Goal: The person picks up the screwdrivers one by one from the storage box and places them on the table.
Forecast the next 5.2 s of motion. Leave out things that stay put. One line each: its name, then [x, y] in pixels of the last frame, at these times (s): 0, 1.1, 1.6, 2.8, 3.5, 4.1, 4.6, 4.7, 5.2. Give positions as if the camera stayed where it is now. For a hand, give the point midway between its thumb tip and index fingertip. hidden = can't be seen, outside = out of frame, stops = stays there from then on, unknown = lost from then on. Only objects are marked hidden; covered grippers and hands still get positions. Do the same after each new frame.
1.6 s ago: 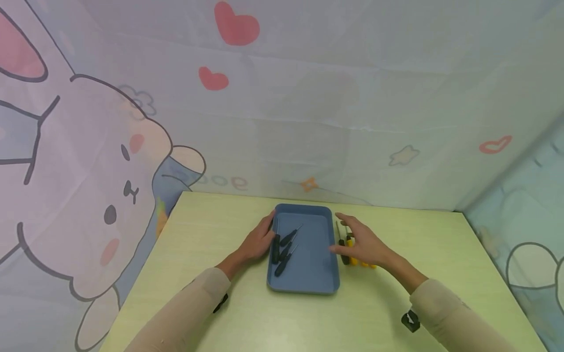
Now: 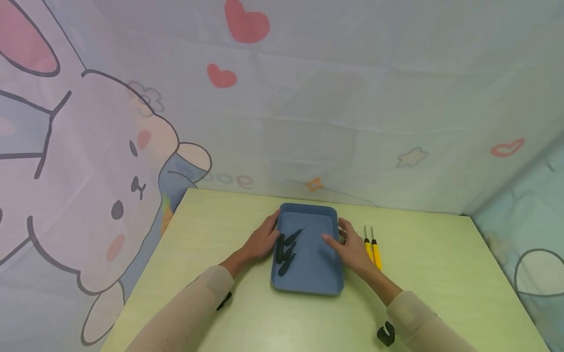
left hand: [277, 216] [277, 215] [278, 216] [277, 216] [276, 222] [282, 229] [293, 241] [293, 242] [292, 250]

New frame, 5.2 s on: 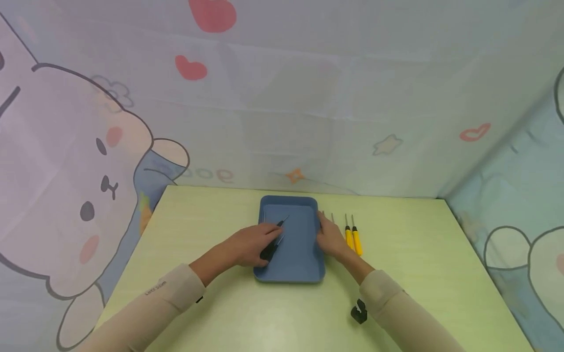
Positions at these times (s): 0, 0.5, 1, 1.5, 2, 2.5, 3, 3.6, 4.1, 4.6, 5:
left hand: [274, 242] [272, 248] [266, 251] [264, 253] [264, 252] [262, 245] [263, 247] [264, 248] [269, 250] [270, 249] [266, 246]

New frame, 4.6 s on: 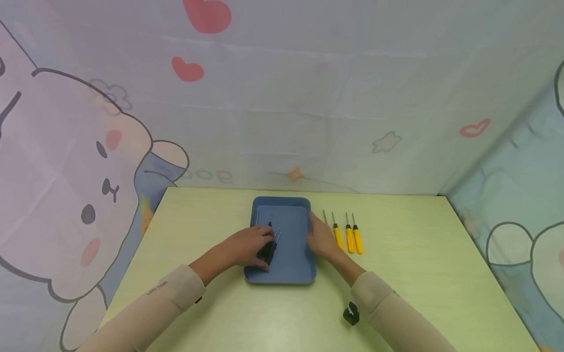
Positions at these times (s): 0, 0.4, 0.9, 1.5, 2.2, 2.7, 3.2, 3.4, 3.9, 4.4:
small black screwdriver: [270, 228] [270, 228] [266, 230] [262, 238] stops
small black screwdriver: [270, 255] [270, 256] [276, 258] [303, 253] stops
left hand: [270, 249] [266, 246] [271, 247] [266, 238] [261, 235] stops

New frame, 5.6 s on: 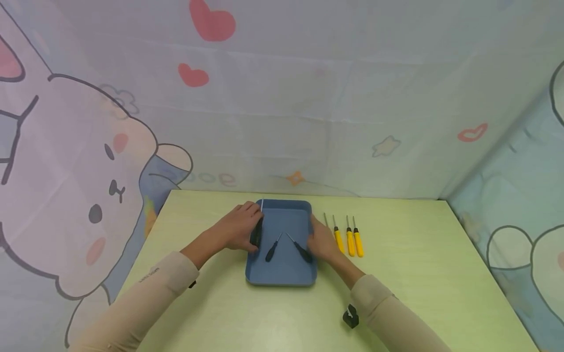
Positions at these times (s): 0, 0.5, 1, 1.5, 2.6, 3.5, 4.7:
large black screwdriver: [256, 230] [255, 225] [252, 222] [249, 219] [242, 224] [242, 231] [242, 238]
left hand: [260, 229] [257, 225] [254, 223] [249, 220] [244, 225] [243, 231] [242, 237]

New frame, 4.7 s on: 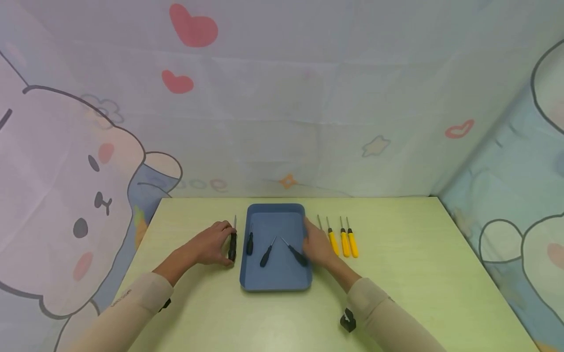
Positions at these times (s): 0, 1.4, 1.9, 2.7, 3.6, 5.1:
left hand: [236, 243] [235, 239] [238, 229] [247, 230] [253, 234] [254, 238]

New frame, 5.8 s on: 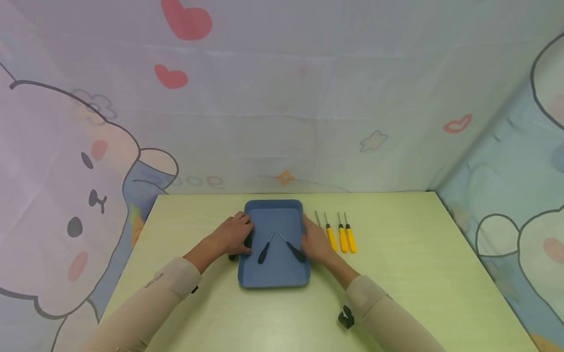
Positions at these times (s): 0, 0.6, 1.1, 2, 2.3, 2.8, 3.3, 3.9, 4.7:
small black screwdriver: [248, 241] [250, 239] [250, 239] [252, 235] [252, 232] [250, 231] [248, 230] [244, 230] [238, 232]
left hand: [253, 236] [255, 237] [255, 238] [256, 233] [255, 231] [254, 229] [251, 229] [248, 228] [243, 229]

